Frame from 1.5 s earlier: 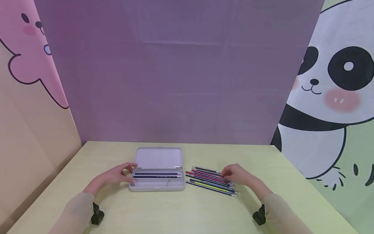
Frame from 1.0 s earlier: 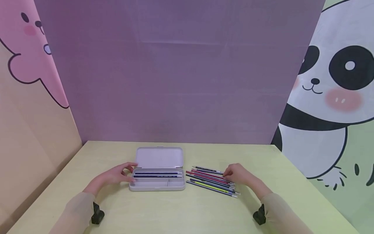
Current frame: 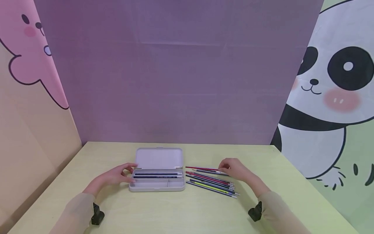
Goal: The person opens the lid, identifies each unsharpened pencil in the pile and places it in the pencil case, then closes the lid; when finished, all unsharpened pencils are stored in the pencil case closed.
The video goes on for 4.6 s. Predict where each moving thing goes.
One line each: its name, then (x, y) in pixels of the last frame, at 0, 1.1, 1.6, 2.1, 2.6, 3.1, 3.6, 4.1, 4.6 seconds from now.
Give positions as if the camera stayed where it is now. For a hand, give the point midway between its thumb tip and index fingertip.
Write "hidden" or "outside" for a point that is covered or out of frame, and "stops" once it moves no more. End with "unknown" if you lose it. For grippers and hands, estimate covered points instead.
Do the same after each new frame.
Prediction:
red unsharpened pencil: (207, 169) (176, 168) (166, 173) (160, 174) (159, 174) stops
right hand: (225, 168) (195, 166) (186, 169) (180, 170) (177, 171) (176, 170) (180, 167) (184, 167) (196, 168)

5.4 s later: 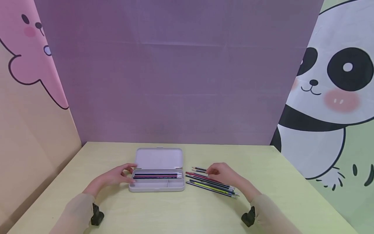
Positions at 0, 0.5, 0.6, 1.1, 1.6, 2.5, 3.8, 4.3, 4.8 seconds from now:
red unsharpened pencil: (209, 179) (209, 179) (209, 179) (208, 178) (208, 178) (207, 170) (184, 166) (175, 165) (164, 171)
right hand: (214, 173) (221, 177) (222, 177) (225, 179) (225, 179) (225, 172) (204, 166) (195, 166) (186, 168)

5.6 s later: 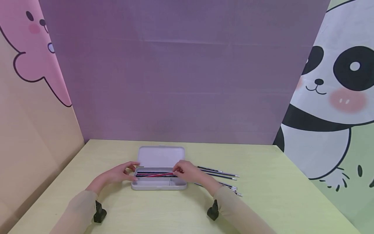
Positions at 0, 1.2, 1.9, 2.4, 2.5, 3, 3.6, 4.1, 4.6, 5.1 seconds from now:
right hand: (181, 171) (181, 171) (186, 168) (194, 166) (196, 166) (205, 166) (216, 172) (222, 178) (227, 181) (230, 182)

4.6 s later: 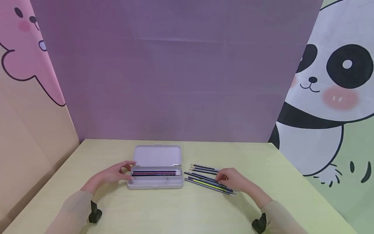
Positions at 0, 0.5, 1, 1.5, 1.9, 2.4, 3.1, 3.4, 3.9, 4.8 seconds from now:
dark navy unsharpened pencil: (207, 179) (207, 179) (207, 179) (208, 178) (207, 176) (202, 169) (191, 167) (189, 166) (187, 165) (176, 162)
right hand: (223, 180) (226, 180) (226, 181) (227, 179) (226, 177) (222, 172) (211, 169) (209, 168) (208, 167) (197, 164)

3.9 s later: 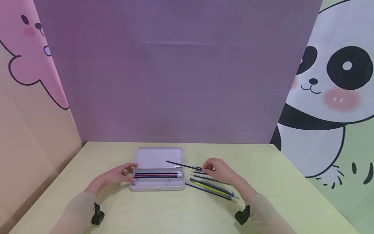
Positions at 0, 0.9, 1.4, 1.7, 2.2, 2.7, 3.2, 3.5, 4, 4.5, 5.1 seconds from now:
dark navy unsharpened pencil: (189, 166) (177, 164) (169, 165) (165, 167) (162, 171) (159, 172) stops
right hand: (209, 169) (199, 166) (191, 165) (187, 166) (183, 168) (180, 169) (177, 171) (177, 170) (178, 169) (183, 165) (193, 164)

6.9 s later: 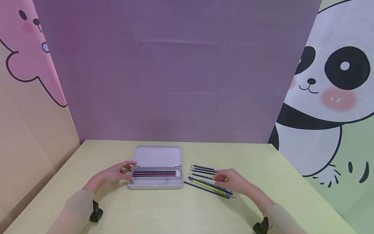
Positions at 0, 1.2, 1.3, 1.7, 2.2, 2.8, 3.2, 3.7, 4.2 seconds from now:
blue unsharpened pencil: (210, 185) (211, 184) (210, 184) (212, 182) (212, 181) (210, 175) (203, 172) (190, 168) (178, 168)
right hand: (220, 180) (227, 186) (227, 186) (229, 185) (228, 182) (226, 175) (221, 173) (208, 168) (197, 167)

